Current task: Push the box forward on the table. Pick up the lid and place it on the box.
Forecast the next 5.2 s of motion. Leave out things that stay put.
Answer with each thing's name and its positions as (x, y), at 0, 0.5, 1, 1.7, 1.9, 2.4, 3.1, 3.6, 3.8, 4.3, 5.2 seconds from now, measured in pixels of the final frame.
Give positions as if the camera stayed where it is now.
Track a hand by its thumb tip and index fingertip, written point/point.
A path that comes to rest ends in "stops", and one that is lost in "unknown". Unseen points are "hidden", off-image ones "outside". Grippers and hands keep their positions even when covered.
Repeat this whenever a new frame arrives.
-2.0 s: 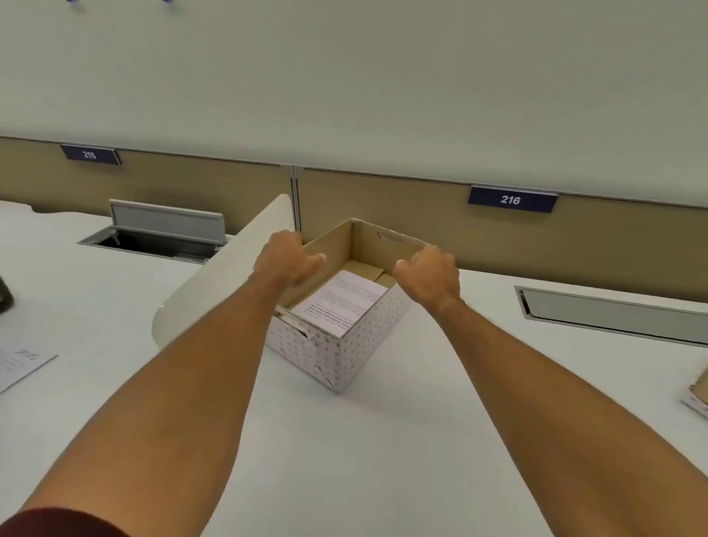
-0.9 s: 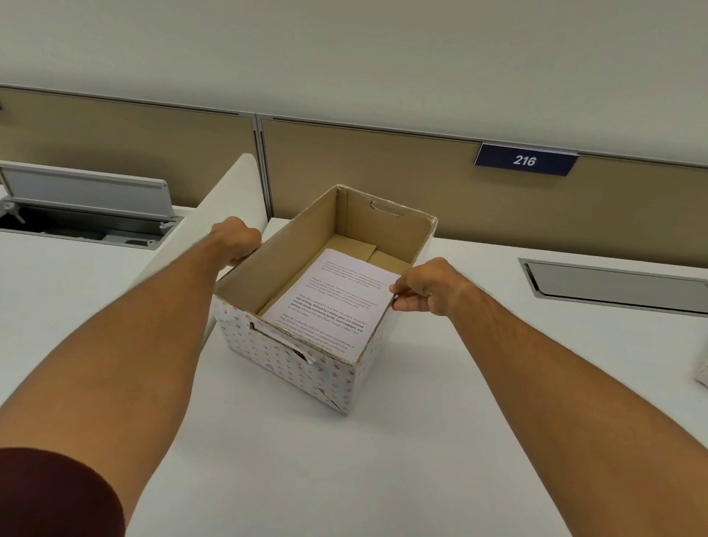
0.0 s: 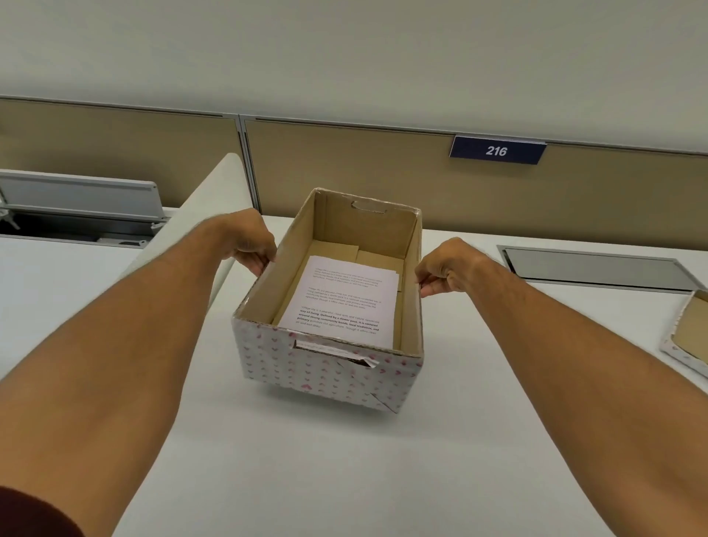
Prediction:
heart-patterned cardboard box: (337, 301) (440, 338) (606, 399) (605, 398) (596, 389) (587, 382) stops
heart-patterned box lid: (689, 332) (689, 332) (689, 332) (689, 332) (689, 332) (689, 332) (689, 332) (689, 332) (678, 365) (683, 348) (658, 260)
left hand: (268, 260)/(266, 259) (362, 296)/(361, 298) (519, 357)/(520, 363) (531, 355)/(527, 362) (518, 352)/(517, 358) (568, 329)/(531, 323) outside outside outside outside outside
right hand: (418, 280)/(417, 280) (537, 309)/(538, 312) (698, 355)/outside (699, 361)/outside (691, 357)/(707, 363) outside outside outside outside outside outside

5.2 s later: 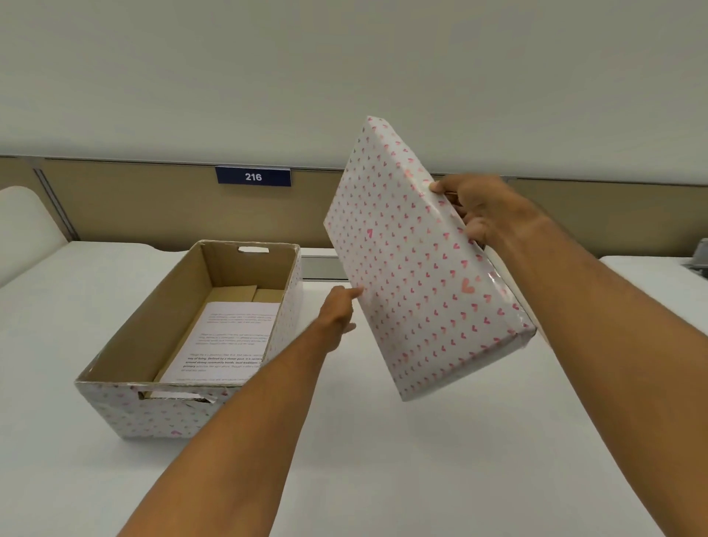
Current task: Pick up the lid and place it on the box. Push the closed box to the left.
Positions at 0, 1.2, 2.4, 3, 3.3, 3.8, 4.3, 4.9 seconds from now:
heart-patterned cardboard box: (201, 338) (201, 338) (201, 338) (201, 338) (201, 338) (201, 338) (188, 420) (189, 421)
heart-patterned box lid: (418, 260) (318, 264) (239, 311) (235, 316) stops
left hand: (358, 290)/(350, 291) (225, 247)/(228, 250) (151, 273)/(146, 278) (157, 283)/(151, 286) (156, 280)/(148, 281) (158, 289)/(150, 290) (147, 303)/(144, 303) (150, 297)/(149, 299)
right hand: (428, 192)/(429, 195) (378, 217)/(384, 228) (278, 275)/(291, 283) (278, 288)/(287, 294) (278, 288)/(289, 295) (276, 288)/(287, 293) (267, 302)/(282, 302) (268, 299)/(277, 303)

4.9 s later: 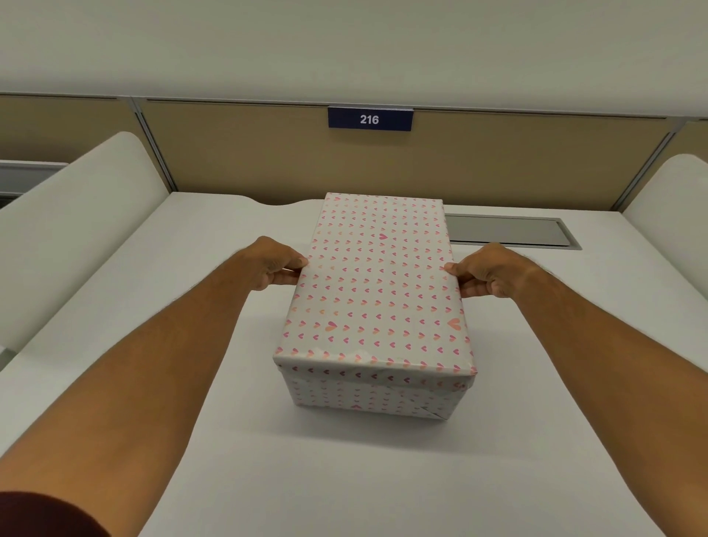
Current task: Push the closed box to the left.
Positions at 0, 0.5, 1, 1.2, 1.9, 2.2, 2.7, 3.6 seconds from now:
heart-patterned cardboard box: (372, 397) (377, 400) (341, 392) (300, 380) (162, 305) (143, 288) (129, 280) (112, 273)
heart-patterned box lid: (379, 282) (375, 284) (331, 272) (298, 265) (190, 223) (175, 211) (158, 207) (147, 201)
left hand: (311, 264)/(306, 265) (297, 260)/(299, 266) (238, 233)/(249, 259) (208, 236)/(216, 252) (127, 213)/(127, 214) (115, 196)/(115, 199) (99, 194)/(97, 193) (99, 179)/(88, 181)
right hand: (441, 271)/(451, 275) (438, 264)/(446, 269) (396, 239)/(397, 247) (361, 236)/(364, 242) (246, 203)/(249, 206) (227, 194)/(234, 196) (206, 189)/(213, 191) (193, 180)/(207, 185)

